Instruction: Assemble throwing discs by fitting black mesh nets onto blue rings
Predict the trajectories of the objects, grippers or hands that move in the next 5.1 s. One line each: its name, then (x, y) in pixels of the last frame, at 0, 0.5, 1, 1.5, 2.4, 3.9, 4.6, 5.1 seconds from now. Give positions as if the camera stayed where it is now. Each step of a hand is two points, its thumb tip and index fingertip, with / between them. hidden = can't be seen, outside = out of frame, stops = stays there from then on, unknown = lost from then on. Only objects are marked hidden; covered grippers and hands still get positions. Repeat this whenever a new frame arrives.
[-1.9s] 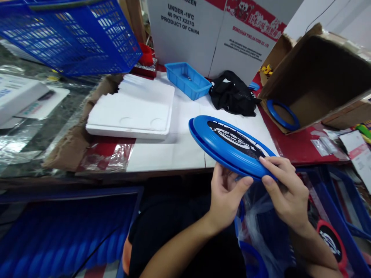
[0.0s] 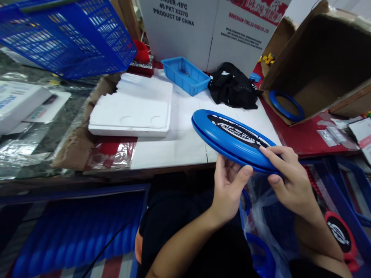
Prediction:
blue throwing disc with black mesh: (237, 141) (239, 139) (244, 138) (242, 144) (246, 140) (234, 149) (225, 153) (215, 150)
left hand: (253, 165)/(239, 144) (254, 165)/(239, 144) (253, 164)/(239, 143) (251, 166)/(240, 148) (263, 161)/(249, 144) (234, 162)/(228, 167) (221, 172)/(211, 166) (205, 172)/(195, 164)
right hand: (268, 178)/(260, 146) (266, 187)/(263, 148) (264, 188)/(263, 149) (262, 177)/(261, 150) (268, 178)/(274, 145) (239, 183)/(236, 172) (253, 177)/(262, 169) (244, 175)/(243, 167)

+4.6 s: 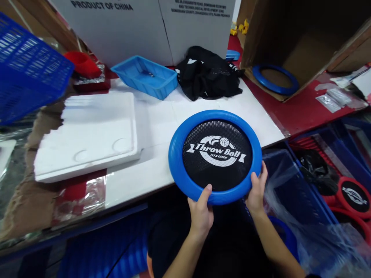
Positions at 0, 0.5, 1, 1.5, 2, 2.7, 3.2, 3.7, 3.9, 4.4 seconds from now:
blue throwing disc with black mesh: (215, 156) (203, 155) (205, 163) (204, 154) (206, 155) (206, 168) (208, 167) (202, 171) (212, 180) (215, 206)
left hand: (213, 181)/(202, 175) (196, 184)/(185, 176) (194, 193)/(183, 180) (194, 187)/(184, 181) (194, 186)/(184, 182) (187, 196)/(182, 185) (172, 188)/(174, 186) (166, 191)/(167, 192) (173, 201)/(160, 207) (194, 217)/(181, 206)
right hand: (252, 174)/(260, 162) (241, 176)/(239, 165) (244, 170)/(243, 167) (243, 163)/(242, 162) (243, 164)/(241, 161) (238, 167)/(239, 164) (238, 174)/(239, 169) (235, 176)/(234, 172) (251, 186)/(246, 170) (247, 192)/(246, 166)

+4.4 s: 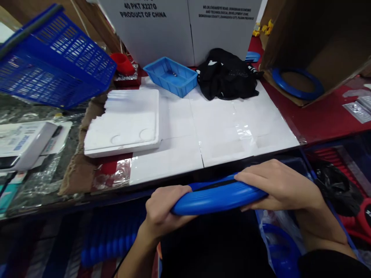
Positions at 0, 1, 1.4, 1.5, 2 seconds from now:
blue throwing disc with black mesh: (219, 198) (204, 196) (210, 201) (205, 204) (206, 199)
left hand: (199, 205)/(189, 193) (180, 212)/(179, 187) (208, 215)/(205, 191) (196, 222)/(196, 195) (205, 215)/(207, 187)
right hand: (251, 188)/(253, 165) (235, 192)/(230, 185) (225, 204)/(222, 194) (226, 206)/(219, 190) (217, 204)/(214, 191)

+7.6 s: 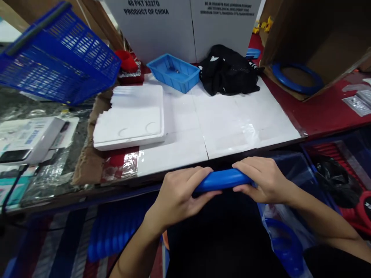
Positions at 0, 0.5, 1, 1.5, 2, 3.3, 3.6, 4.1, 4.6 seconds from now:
blue throwing disc with black mesh: (220, 181) (214, 192) (215, 188) (213, 184) (207, 186) (205, 176) (209, 175) (219, 182) (216, 171)
left hand: (218, 192)/(213, 175) (203, 208)/(200, 182) (213, 201)/(211, 175) (209, 193)/(205, 175) (171, 202)/(174, 177) (174, 196)/(174, 170) (197, 194)/(196, 164) (219, 192)/(220, 173) (191, 185)/(192, 168)
right hand: (234, 191)/(231, 170) (234, 203)/(230, 175) (232, 195)/(226, 172) (226, 188)/(225, 171) (242, 191)/(235, 169) (233, 179)/(233, 157) (225, 184)/(228, 163) (226, 192)/(223, 170) (233, 178)/(232, 149)

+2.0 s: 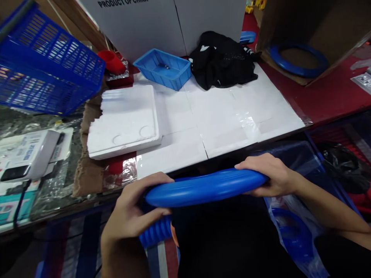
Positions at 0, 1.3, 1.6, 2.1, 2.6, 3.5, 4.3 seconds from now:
blue throwing disc with black mesh: (206, 189) (203, 180) (207, 178) (219, 184) (215, 172) (227, 187) (211, 152)
left hand: (171, 208)/(171, 183) (172, 204)/(170, 176) (196, 199)/(192, 168) (220, 195)/(219, 175) (190, 189)/(190, 171) (216, 201)/(220, 178) (158, 154)/(164, 148)
right hand: (244, 193)/(233, 171) (233, 180)/(232, 156) (225, 186)/(226, 164) (226, 194)/(222, 171) (233, 178)/(230, 148) (239, 195)/(235, 170) (251, 139)/(247, 130)

